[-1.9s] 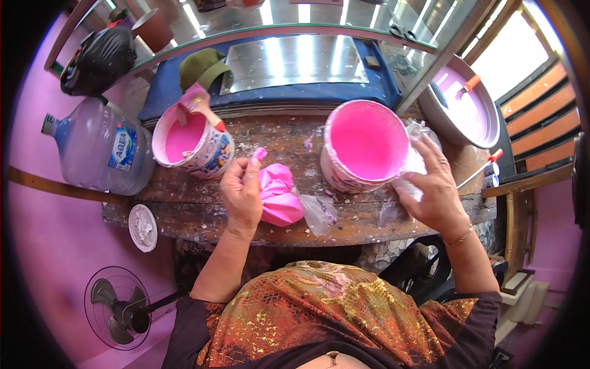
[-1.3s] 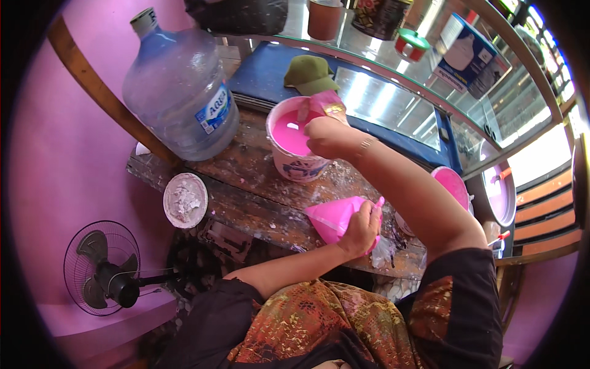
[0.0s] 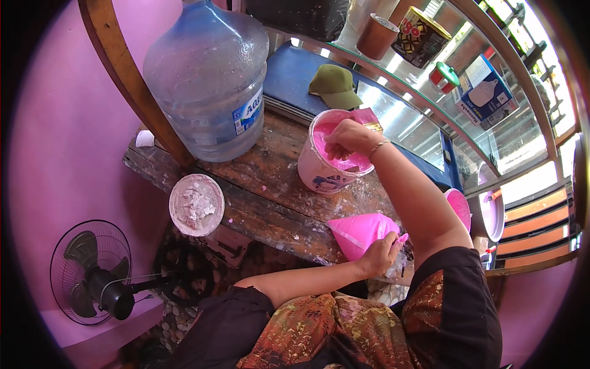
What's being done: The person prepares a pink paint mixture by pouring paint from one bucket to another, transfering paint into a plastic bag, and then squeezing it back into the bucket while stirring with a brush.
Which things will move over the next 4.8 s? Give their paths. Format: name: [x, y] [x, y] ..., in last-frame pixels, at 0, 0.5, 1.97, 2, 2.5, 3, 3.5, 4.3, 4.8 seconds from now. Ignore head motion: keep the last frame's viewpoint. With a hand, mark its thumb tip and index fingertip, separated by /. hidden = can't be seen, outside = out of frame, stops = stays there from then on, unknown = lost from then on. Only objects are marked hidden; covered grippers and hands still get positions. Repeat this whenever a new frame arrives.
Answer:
plastic bag of pink paint: [363, 233] [364, 235] [363, 233] [362, 233] [370, 232] [381, 239] [387, 244] [388, 245] [398, 252]
pale paint-crusted brush: [332, 154] [355, 167] stops
thin black tie strip: hidden hidden hidden hidden hidden [405, 271] [405, 271] [416, 262] [407, 237]
right hand: [331, 148]/[337, 154] [354, 120]/[331, 138] [328, 152]/[330, 152] [328, 148]/[333, 148] [355, 137]/[346, 129] [501, 237]/[490, 241] [407, 280]/[414, 275] [416, 262]/[415, 261] [410, 236]/[404, 234]

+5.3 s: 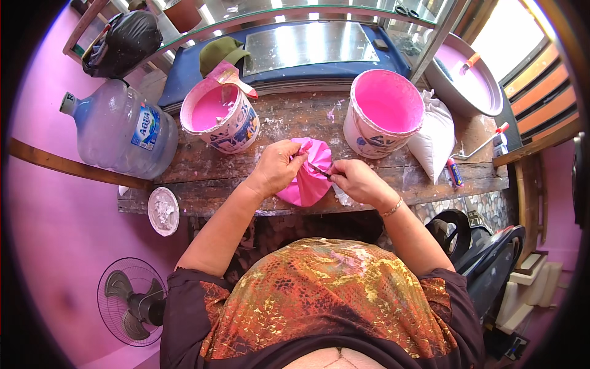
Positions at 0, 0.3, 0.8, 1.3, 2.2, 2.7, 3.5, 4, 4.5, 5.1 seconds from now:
plastic bag of pink paint: [305, 173] [305, 173] [308, 163] [304, 170] [305, 170] [310, 171] [302, 163] [298, 163] [301, 165] [295, 166]
thin black tie strip: [319, 171] [320, 175] [305, 178] [313, 170] [318, 153] [302, 144] [293, 163] [290, 170] [294, 168] [301, 170]
left hand: [307, 156]/[306, 151] [306, 150]/[303, 152] [306, 146]/[308, 150] [308, 154]/[307, 153] [299, 173]/[309, 166] [306, 170]/[306, 169] [294, 164]/[290, 171] [286, 182]/[289, 175] [293, 177]/[290, 166] [294, 172]/[306, 158]
right hand: [334, 178]/[332, 177] [339, 188]/[338, 186] [298, 199]/[293, 199] [311, 179]/[313, 175] [329, 134]/[327, 132] [289, 136]/[285, 139] [301, 171]/[294, 160] [295, 171]/[293, 166] [300, 172]/[304, 174] [312, 175]/[311, 171]

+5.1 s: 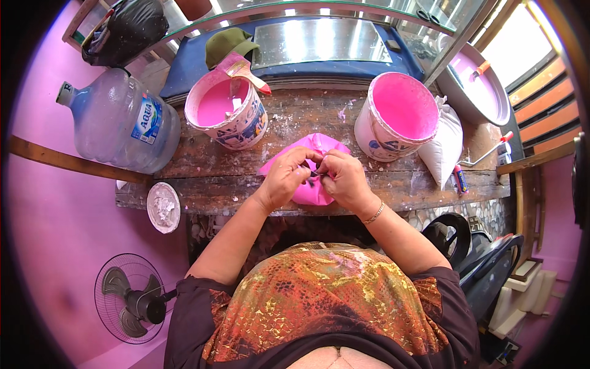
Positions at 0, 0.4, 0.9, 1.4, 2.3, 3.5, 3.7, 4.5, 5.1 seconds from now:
plastic bag of pink paint: [309, 168] [311, 171] [311, 173] [317, 170] [313, 170] [295, 107] [301, 108] [305, 102] [305, 99]
pink-bristled brush with red-tipped handle: [242, 71] [242, 71] [242, 71] [242, 71] [242, 71] [242, 71] [242, 71] [242, 71] [272, 76]
thin black tie strip: [314, 173] [318, 177] [324, 166] [331, 165] [332, 161] [306, 88] [310, 88] [327, 104] [327, 104]
crumpled clear plastic bag: [359, 189] [359, 189] [359, 189] [359, 189] [358, 190] [333, 82] [334, 82] [337, 85] [337, 85]
left hand: [307, 174]/[320, 160] [319, 156]/[325, 152] [323, 158]/[323, 155] [311, 157]/[306, 161] [341, 168]/[329, 158] [291, 75]/[280, 68] [295, 77]/[279, 67] [315, 116]/[316, 111] [328, 129]/[309, 106]
right hand: [324, 177]/[323, 173] [330, 169]/[330, 169] [336, 161]/[330, 155] [359, 175]/[363, 179] [357, 187]/[365, 175] [298, 99]/[306, 76] [299, 102]/[311, 82] [334, 91]/[334, 88] [275, 94]/[286, 94]

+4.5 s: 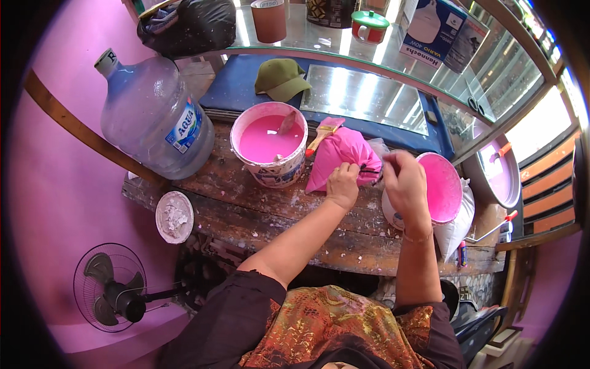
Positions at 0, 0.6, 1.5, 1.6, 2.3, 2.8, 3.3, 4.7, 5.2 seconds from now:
pink-coated white bucket with handle: [431, 190] [431, 190] [431, 190] [430, 194] [411, 202] [341, 230] [278, 236] [295, 216] [295, 216]
pink-bristled brush with red-tipped handle: [323, 135] [325, 126] [470, 191] [496, 215] [483, 204] [417, 208] [339, 201] [353, 202] [355, 198]
round white crusted lid: [174, 217] [174, 217] [174, 217] [174, 217] [174, 217] [174, 217] [174, 217] [174, 217] [187, 213]
left hand: [353, 174]/[355, 170] [363, 191]/[351, 164] [394, 196]/[387, 201] [411, 186]/[397, 189] [385, 209]/[382, 204] [318, 246]/[304, 242] [268, 262]/[248, 259] [219, 210]/[220, 210] [164, 224]/[179, 224]
right hand: [385, 163]/[385, 160] [319, 141]/[328, 143] [454, 230]/[447, 236] [475, 242]/[468, 246] [460, 215]/[453, 213] [403, 230]/[394, 227] [355, 225]/[348, 222] [380, 222]/[376, 221] [396, 212]/[390, 217]

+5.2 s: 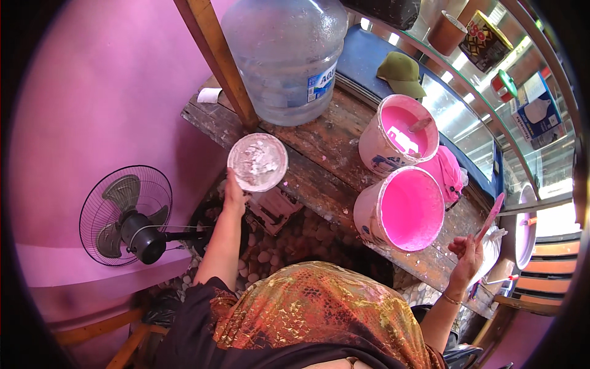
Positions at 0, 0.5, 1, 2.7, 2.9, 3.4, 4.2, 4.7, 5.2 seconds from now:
white paint bucket with colourful print: [398, 135] [398, 135] [398, 135] [412, 115] [421, 125] [424, 133] [399, 120] [378, 131] [378, 134]
pink-bristled brush with red-tipped handle: [489, 220] [490, 225] [485, 187] [452, 89] [465, 104] [467, 114] [429, 86] [400, 103] [405, 103]
round white crusted lid: [257, 162] [283, 155] stops
left hand: [232, 167]/[244, 171] [274, 178]/[266, 181] [334, 131]/[331, 139] [385, 126]/[368, 119] [395, 136]/[382, 127] [399, 145]/[391, 136] [381, 116]/[370, 113] [358, 132]/[349, 129] [373, 153]/[374, 152]
right hand: [473, 236]/[465, 237] [473, 239]/[465, 242] [473, 202]/[471, 202] [450, 114]/[450, 112] [460, 123]/[460, 123] [464, 142]/[467, 125] [430, 108]/[430, 111] [408, 121]/[411, 124] [416, 141]/[411, 142]

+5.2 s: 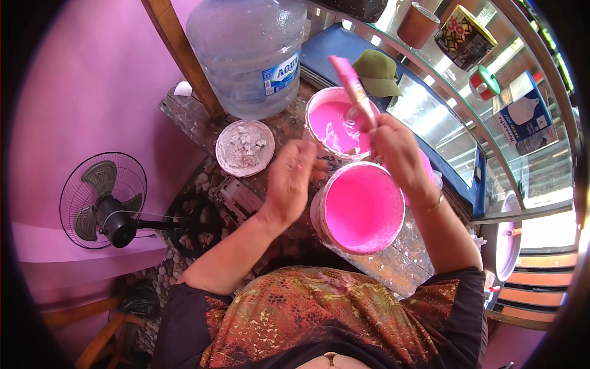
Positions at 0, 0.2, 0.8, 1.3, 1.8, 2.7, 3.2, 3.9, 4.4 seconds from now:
pink-bristled brush with red-tipped handle: [356, 92] [284, 148] [191, 217] [206, 240] [201, 252] [195, 236] [193, 234] [195, 225] [209, 236]
pale paint-crusted brush: [353, 150] [353, 150] [351, 142] [349, 136] [357, 129] [361, 129] [355, 137] [350, 138] [381, 172]
left hand: [311, 143]/[319, 143] [306, 171]/[325, 167] [197, 230]/[204, 228] [210, 250]/[210, 253] [207, 259]/[204, 265] [199, 245]/[197, 248] [197, 243]/[194, 246] [197, 236]/[191, 241] [212, 248]/[208, 253]
right hand: [367, 132]/[363, 134] [306, 177]/[301, 177] [329, 172]/[329, 150] [358, 149]/[364, 147] [366, 143]/[365, 132] [402, 159]/[398, 160] [378, 178]/[382, 166] [366, 146]/[367, 141] [498, 289]/[498, 276]

